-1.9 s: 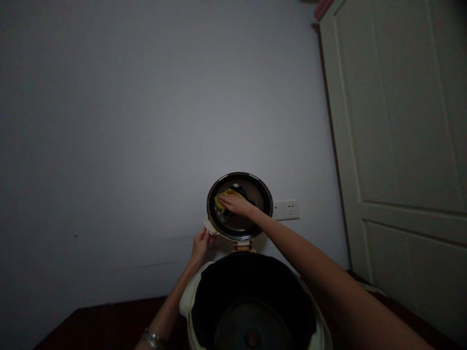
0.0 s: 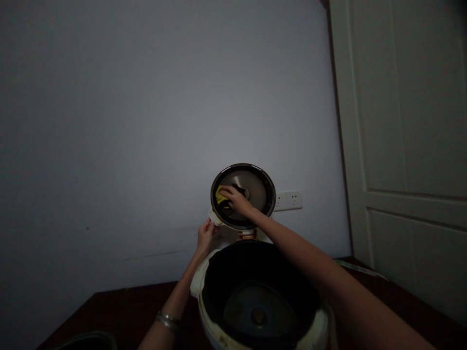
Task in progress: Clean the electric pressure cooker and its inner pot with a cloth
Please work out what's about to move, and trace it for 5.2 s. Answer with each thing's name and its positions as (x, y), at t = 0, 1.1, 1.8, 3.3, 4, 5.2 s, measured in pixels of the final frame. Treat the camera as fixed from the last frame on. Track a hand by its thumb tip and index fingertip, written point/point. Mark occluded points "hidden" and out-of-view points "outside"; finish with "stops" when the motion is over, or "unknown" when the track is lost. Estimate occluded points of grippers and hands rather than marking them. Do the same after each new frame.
yellow cloth with black trim: (223, 194) (215, 210) (218, 177) (224, 220) hidden (271, 224)
right hand: (231, 199)/(219, 191) (216, 220)/(207, 219) (227, 180)/(217, 178) (226, 222)/(227, 221) unknown

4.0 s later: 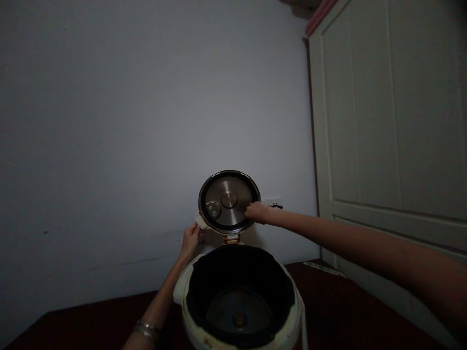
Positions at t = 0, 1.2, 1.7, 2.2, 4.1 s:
yellow cloth with black trim: hidden (255, 229) (254, 232) (257, 232) (217, 185)
left hand: (204, 224)/(204, 221) (203, 218)/(204, 216) (201, 203)/(211, 210) (208, 207)/(212, 210) unknown

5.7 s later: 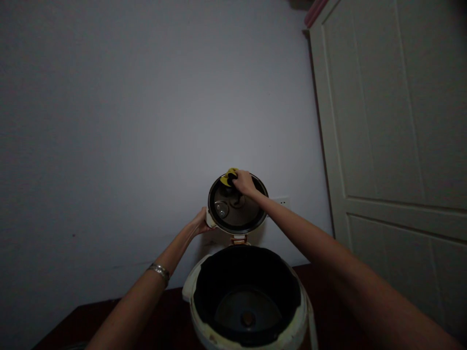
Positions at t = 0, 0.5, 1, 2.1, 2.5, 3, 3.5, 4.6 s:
yellow cloth with black trim: (230, 180) (211, 209) (232, 229) (226, 221) (240, 222) (230, 243) (264, 243) outside
left hand: (214, 208)/(220, 212) (213, 209)/(217, 214) (213, 210)/(218, 215) (204, 207)/(216, 217) (204, 206)/(217, 216) (203, 208)/(216, 214) (205, 211)/(216, 215) (163, 236)/(169, 229)
right hand: (235, 180)/(233, 178) (218, 213)/(210, 208) (238, 230)/(232, 231) (225, 239)/(223, 243) (247, 223)/(235, 223) (235, 241)/(231, 246) (269, 241)/(270, 244) outside/(302, 325)

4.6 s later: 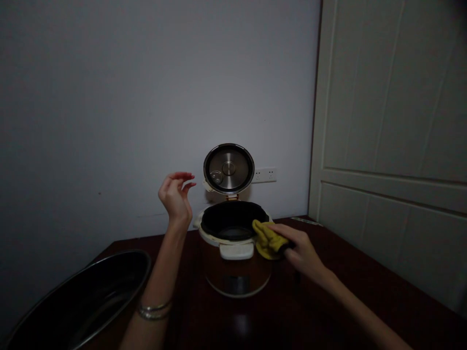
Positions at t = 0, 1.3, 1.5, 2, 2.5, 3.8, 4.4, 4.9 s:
yellow cloth with black trim: (269, 240) (238, 248) (283, 225) (272, 226) (271, 248) (202, 215) (204, 222) (208, 236)
left hand: (182, 181)/(184, 177) (195, 218)/(195, 232) (195, 218)/(195, 231) (195, 219)/(195, 232) (186, 211)/(189, 212) (199, 222)/(203, 222) (201, 235)/(206, 226) (210, 248)/(215, 238)
right hand: (284, 247)/(263, 229) (242, 255)/(225, 245) (290, 228)/(272, 214) (280, 237)/(267, 224) (281, 248)/(263, 238) unknown

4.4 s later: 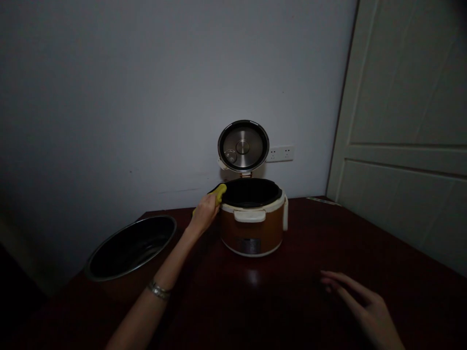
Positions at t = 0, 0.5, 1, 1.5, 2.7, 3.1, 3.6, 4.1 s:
yellow cloth with black trim: (219, 193) (223, 204) (230, 211) (254, 271) (272, 230) (280, 214) (267, 243) (251, 248)
left hand: (216, 204)/(221, 197) (225, 213)/(229, 205) (230, 192)/(232, 197) (272, 240)/(270, 251) (243, 211)/(235, 226) stops
right hand: (331, 284)/(322, 275) (318, 298)/(307, 289) (306, 255)/(299, 238) (271, 271)/(270, 229) (271, 249)/(264, 230) (273, 236)/(273, 215) (275, 252)/(259, 252) (258, 259)/(244, 258)

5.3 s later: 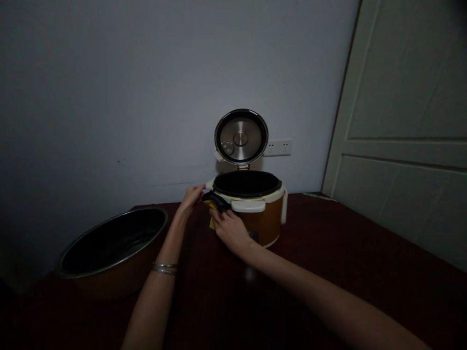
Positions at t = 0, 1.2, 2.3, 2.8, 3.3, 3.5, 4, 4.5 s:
yellow cloth with black trim: (215, 209) (289, 226) (248, 271) (284, 282) (219, 250) (197, 235) (209, 205) (214, 204)
left hand: (207, 185)/(207, 191) (208, 185)/(206, 192) (203, 184)/(205, 190) (276, 259)/(276, 236) (216, 239)/(220, 237) (197, 227)/(199, 223) (208, 195)/(214, 197) (219, 202)/(223, 200)
right hand: (218, 224)/(212, 217) (298, 237)/(287, 228) (258, 277)/(248, 258) (286, 273)/(266, 244) (293, 257)/(284, 250) (310, 257)/(304, 252) (314, 276)/(306, 267) (314, 277)/(306, 268)

